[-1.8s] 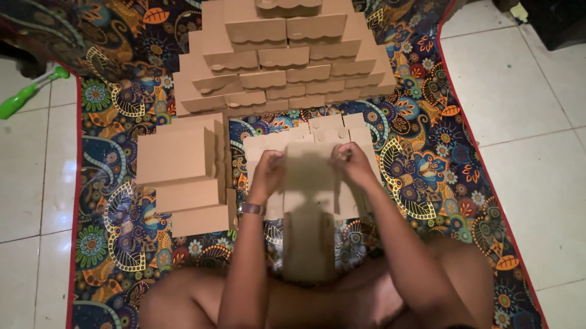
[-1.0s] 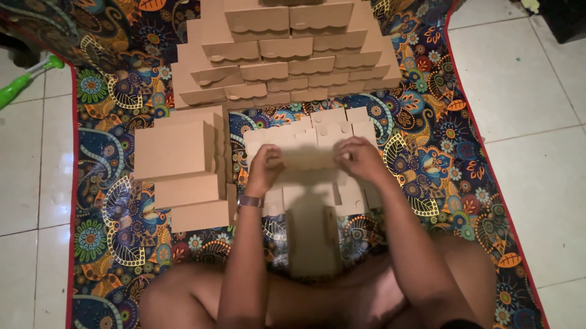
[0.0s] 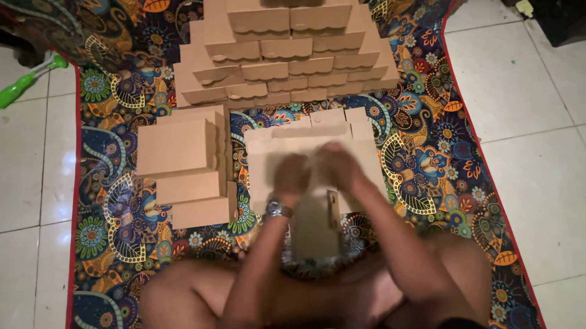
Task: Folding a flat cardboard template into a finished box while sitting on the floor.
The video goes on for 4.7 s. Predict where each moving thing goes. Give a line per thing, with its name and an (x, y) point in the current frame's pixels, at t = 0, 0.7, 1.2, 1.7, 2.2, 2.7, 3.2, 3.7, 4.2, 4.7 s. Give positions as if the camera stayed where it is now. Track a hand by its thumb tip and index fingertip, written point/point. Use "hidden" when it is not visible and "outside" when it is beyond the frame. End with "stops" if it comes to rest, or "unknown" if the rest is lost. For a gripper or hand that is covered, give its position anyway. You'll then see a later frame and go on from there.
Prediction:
brown cardboard box template: (309, 187) (306, 186) (318, 172) (311, 193) (310, 195) (309, 191) (303, 190) (310, 188) (307, 186) (318, 187)
left hand: (304, 167)/(302, 161) (300, 201)/(288, 188) (322, 194)/(309, 186) (339, 206)/(314, 178) (324, 198)/(311, 169) (319, 209)/(304, 179) (316, 204)/(304, 176) (295, 211)/(282, 183) (322, 208)/(308, 179) (321, 205)/(301, 177)
right hand: (332, 151)/(327, 146) (335, 167)/(343, 156) (349, 165)/(352, 158) (348, 195)/(331, 179) (324, 188)/(319, 177) (319, 166)/(318, 164) (331, 179)/(322, 160) (319, 167)/(317, 162) (339, 187)/(345, 186) (351, 180)/(350, 168)

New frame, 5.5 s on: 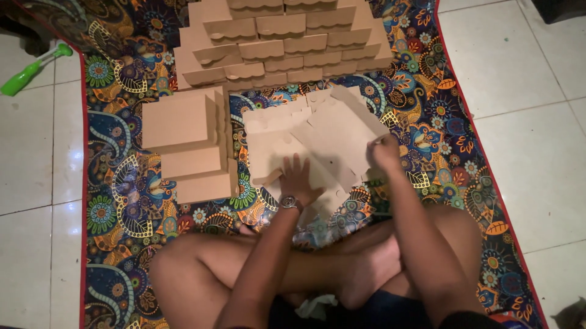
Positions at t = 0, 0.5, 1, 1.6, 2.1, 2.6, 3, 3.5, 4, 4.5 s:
brown cardboard box template: (320, 160) (319, 160) (297, 171) (298, 170) (292, 173) (315, 152) (323, 148) (326, 141) (322, 139) (320, 141)
left hand: (324, 191)/(307, 160) (325, 189)/(307, 159) (320, 181)/(301, 156) (317, 186)/(300, 164) (321, 185)/(306, 163) (308, 205)/(309, 172) (301, 192)/(311, 169) (293, 177)/(290, 169) (306, 182)/(296, 161) (299, 176)/(282, 155)
right hand: (371, 148)/(369, 146) (364, 155)/(361, 152) (324, 155)/(316, 150) (329, 168)/(337, 166) (330, 187)/(320, 166) (347, 160)/(358, 150) (362, 139)/(365, 121) (326, 201)/(322, 182) (333, 181)/(336, 161) (326, 187)/(331, 163)

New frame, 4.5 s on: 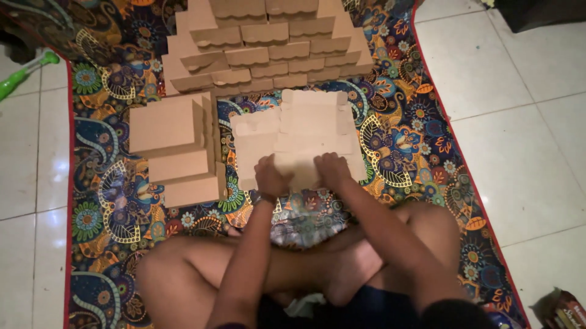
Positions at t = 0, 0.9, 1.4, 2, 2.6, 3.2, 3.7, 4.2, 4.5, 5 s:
brown cardboard box template: (309, 140) (305, 139) (302, 135) stops
left hand: (290, 174)/(272, 154) (282, 179)/(282, 182) (291, 177)/(283, 169) (294, 172)/(283, 164) (294, 172)/(290, 168) (298, 175)/(289, 169) (287, 170)/(282, 165) (287, 173)/(280, 171) (284, 175)/(280, 173) (308, 169)/(298, 151)
right hand: (317, 185)/(321, 161) (301, 194)/(306, 189) (305, 176)/(309, 178) (300, 174)/(301, 175) (295, 176)/(296, 171) (387, 214)/(370, 207) unknown

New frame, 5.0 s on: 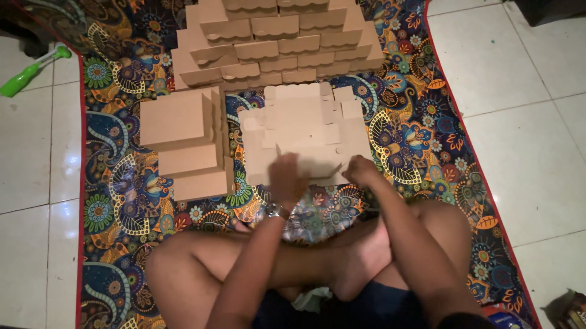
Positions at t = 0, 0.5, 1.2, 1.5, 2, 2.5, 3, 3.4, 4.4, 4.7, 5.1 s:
brown cardboard box template: (301, 135) (296, 135) (292, 137) (293, 136) (292, 136) (300, 135) (305, 143) (327, 156) (332, 147) stops
left hand: (307, 171)/(298, 153) (321, 188)/(313, 188) (323, 181)/(321, 159) (322, 173)/(325, 157) (320, 174)/(323, 166) (312, 171)/(309, 155) (313, 171)/(284, 140) (340, 196)/(330, 170) (314, 166)/(311, 155) (322, 168)/(313, 154) (322, 169)/(320, 156)
right hand: (342, 179)/(349, 174) (336, 175)/(339, 170) (326, 168)/(327, 169) (327, 167)/(327, 170) (325, 170)/(322, 171) (325, 163)/(332, 148) (332, 166)/(335, 146) (343, 143)/(343, 136) (321, 166)/(320, 166) (324, 165)/(320, 159) (324, 163)/(321, 160)

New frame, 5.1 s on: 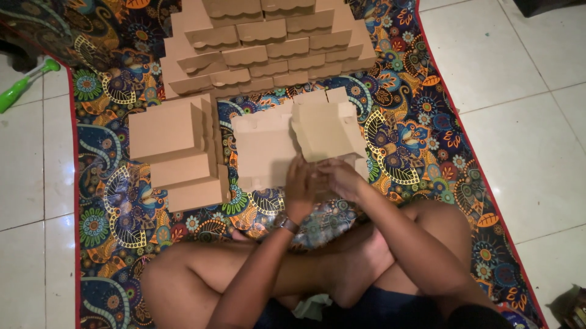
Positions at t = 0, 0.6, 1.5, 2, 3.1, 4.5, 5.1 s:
brown cardboard box template: (325, 151) (302, 148) (284, 153) (284, 160) (284, 158) (298, 158) (316, 167)
left hand: (316, 172)/(313, 159) (275, 155)/(273, 148) (303, 163)/(288, 153) (287, 162)/(284, 149) (315, 173)/(315, 163) (269, 155)/(244, 151) (305, 166)/(305, 160)
right hand: (318, 166)/(316, 163) (330, 149)/(352, 130) (298, 193)/(310, 158) (309, 176)/(313, 167) (316, 165)/(317, 162) (332, 160)/(331, 163) (306, 173)/(312, 169)

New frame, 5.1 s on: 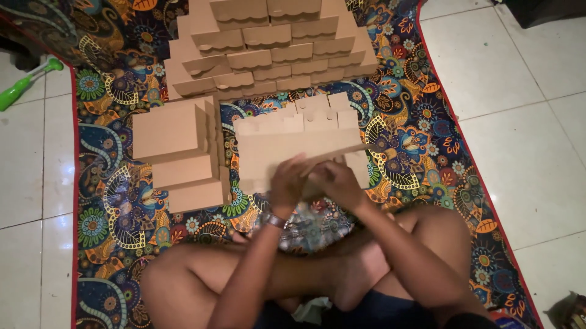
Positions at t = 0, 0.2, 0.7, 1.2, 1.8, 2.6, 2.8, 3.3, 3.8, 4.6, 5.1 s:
brown cardboard box template: (319, 169) (321, 168) (322, 165) (321, 165) (322, 165) (324, 167) (318, 167) (303, 166) (292, 165) (294, 164) (299, 166)
left hand: (307, 168)/(307, 162) (313, 170)/(315, 159) (306, 164)/(305, 164) (310, 165)/(305, 165) (309, 168)/(306, 168) (326, 171)/(318, 167) (292, 158)/(286, 152) (305, 163)/(296, 165) (317, 164)/(310, 164) (323, 174)/(325, 158) (284, 158)/(266, 144)
right hand: (309, 176)/(314, 172) (320, 172)/(324, 171) (317, 168)/(315, 166) (315, 169)/(315, 168) (314, 169)/(313, 170) (322, 169)/(325, 169) (335, 151)/(351, 146) (328, 160)/(328, 152) (316, 167)/(319, 165) (318, 163)/(321, 160) (326, 166)/(333, 136)

